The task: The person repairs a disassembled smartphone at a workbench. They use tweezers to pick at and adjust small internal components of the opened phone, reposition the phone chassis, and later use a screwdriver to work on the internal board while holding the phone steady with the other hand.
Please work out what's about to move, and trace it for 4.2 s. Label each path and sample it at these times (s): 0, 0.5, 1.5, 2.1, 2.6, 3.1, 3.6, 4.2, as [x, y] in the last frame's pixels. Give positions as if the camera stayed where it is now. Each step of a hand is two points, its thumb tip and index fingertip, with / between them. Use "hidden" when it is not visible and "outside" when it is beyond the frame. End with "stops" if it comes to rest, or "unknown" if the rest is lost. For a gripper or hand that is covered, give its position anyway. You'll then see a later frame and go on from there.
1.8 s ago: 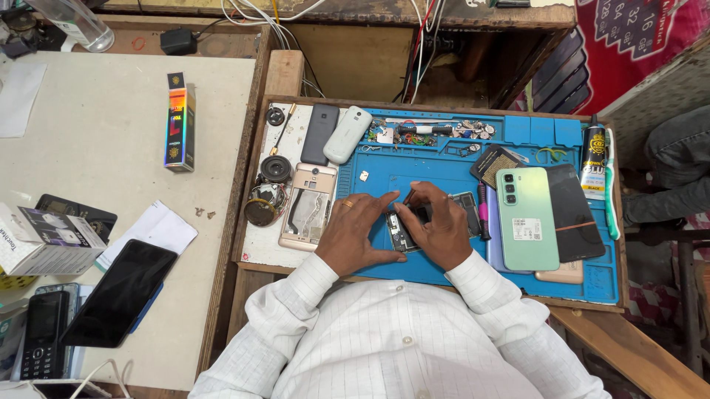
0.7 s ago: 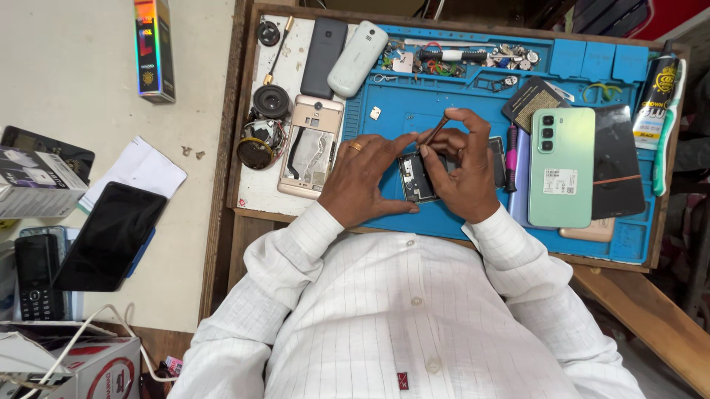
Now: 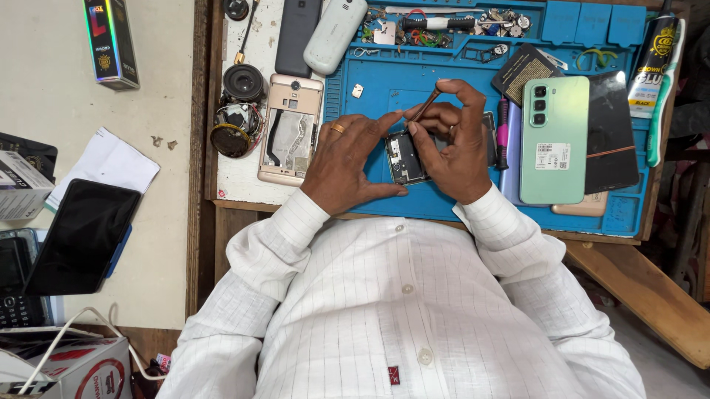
copper-coloured metal tweezers: [425, 106] [422, 110] [423, 112] [421, 113] [419, 116] [426, 111] [439, 106] [461, 100]
left hand: [404, 198]/[395, 114] [404, 199]/[395, 113] [404, 199]/[397, 112] [405, 199]/[396, 111] [405, 198]/[396, 111] [405, 197]/[398, 112] [403, 143]/[395, 125] [398, 108]/[390, 103]
right hand: [413, 123]/[439, 84] [411, 124]/[434, 89] [415, 126]/[440, 94] [409, 129]/[435, 97] [408, 131]/[434, 101] [416, 124]/[444, 95] [427, 123]/[468, 90] [441, 116]/[493, 82]

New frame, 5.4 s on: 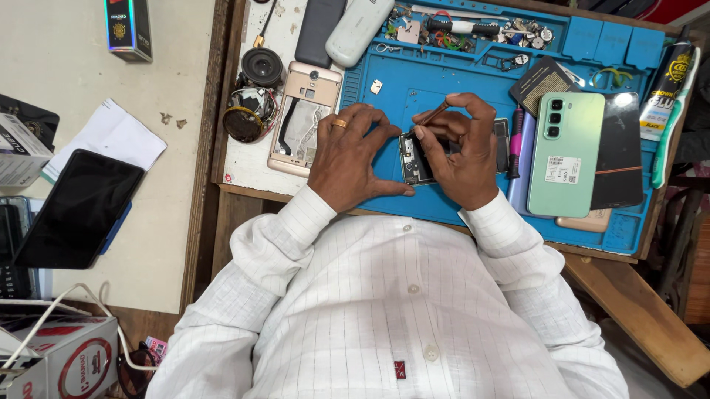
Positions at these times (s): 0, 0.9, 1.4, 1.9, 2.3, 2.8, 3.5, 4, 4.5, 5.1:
copper-coloured metal tweezers: [432, 115] [414, 123] hidden hidden hidden hidden hidden hidden hidden hidden
left hand: [410, 199]/[396, 134] [412, 198]/[397, 132] [409, 195]/[392, 132] [407, 190]/[390, 131] [407, 189]/[389, 130] [404, 133]/[407, 114] [406, 133]/[405, 117] [409, 131]/[395, 123] [407, 131]/[400, 121] [405, 134]/[401, 115]
right hand: [421, 128]/[450, 99] [406, 130]/[431, 103] [404, 131]/[430, 103] [401, 130]/[423, 102] [401, 130]/[421, 101] [402, 144]/[415, 108] [404, 145]/[414, 113] stops

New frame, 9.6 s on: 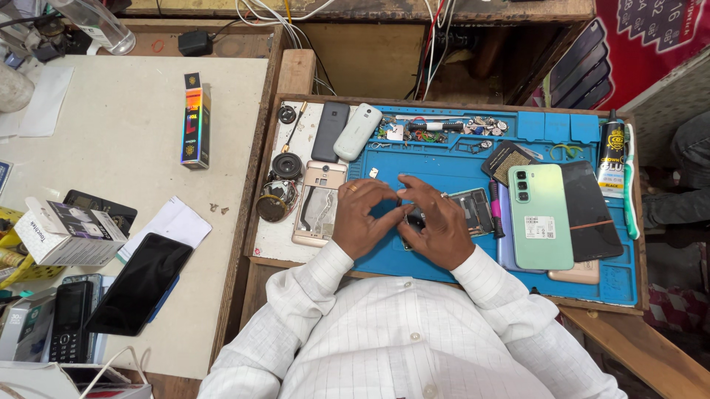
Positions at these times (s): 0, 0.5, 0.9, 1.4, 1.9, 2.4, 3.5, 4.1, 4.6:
left hand: [404, 210]/[395, 202] [405, 209]/[399, 197] [402, 209]/[397, 199] [398, 209]/[393, 201] [399, 210]/[392, 202] [401, 210]/[397, 200] [411, 247]/[392, 182] stops
right hand: [398, 221]/[405, 191] [400, 218]/[409, 189] [399, 219]/[407, 190] [395, 222]/[399, 196] [397, 223]/[401, 194] [396, 221]/[403, 191] [405, 203]/[424, 176] stops

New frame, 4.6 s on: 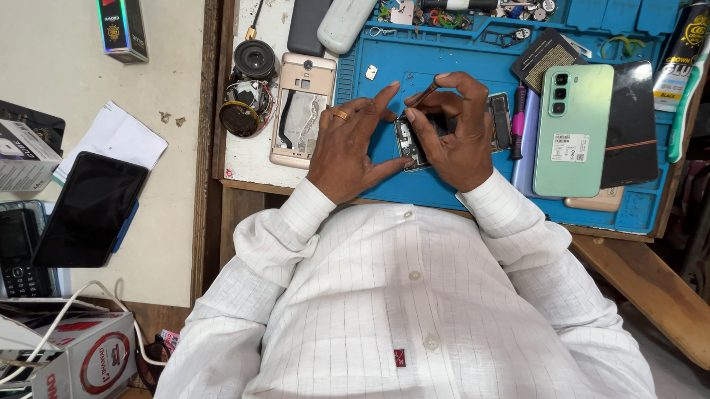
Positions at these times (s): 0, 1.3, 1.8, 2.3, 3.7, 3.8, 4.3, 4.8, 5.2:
copper-coloured metal tweezers: [423, 95] [414, 98] [430, 88] [462, 74] [476, 128] [475, 128] [437, 138] [421, 143] hidden
left hand: [410, 169]/[392, 84] [408, 167]/[393, 84] [407, 161]/[389, 85] [412, 107]/[406, 103] [405, 171]/[403, 100] [404, 170]/[405, 99] [402, 170]/[406, 98] [402, 169]/[407, 101] [397, 164]/[402, 125]
right hand: [412, 109]/[440, 81] [398, 113]/[429, 76] [416, 104]/[451, 68] [442, 89]/[500, 60] [458, 137]/[507, 118] [458, 137]/[505, 119] [429, 148]/[464, 119] [414, 154]/[437, 129] [401, 171]/[424, 144]

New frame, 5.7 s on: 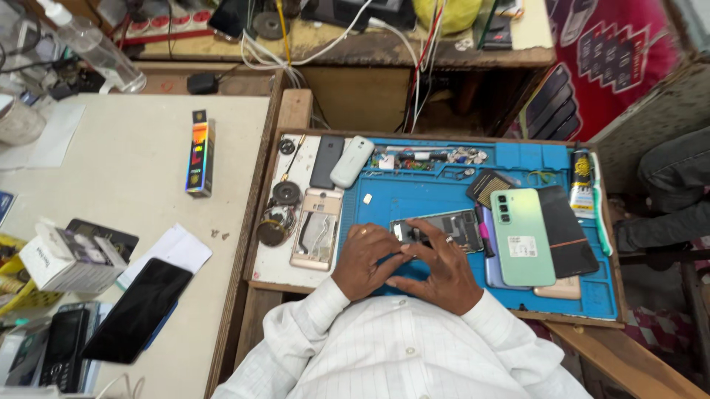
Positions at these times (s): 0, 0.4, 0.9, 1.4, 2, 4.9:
left hand: [404, 259]/[403, 250] [400, 262]/[402, 251] [405, 262]/[399, 250] [405, 262]/[397, 254] [402, 265]/[404, 250] [237, 294]/[204, 303]

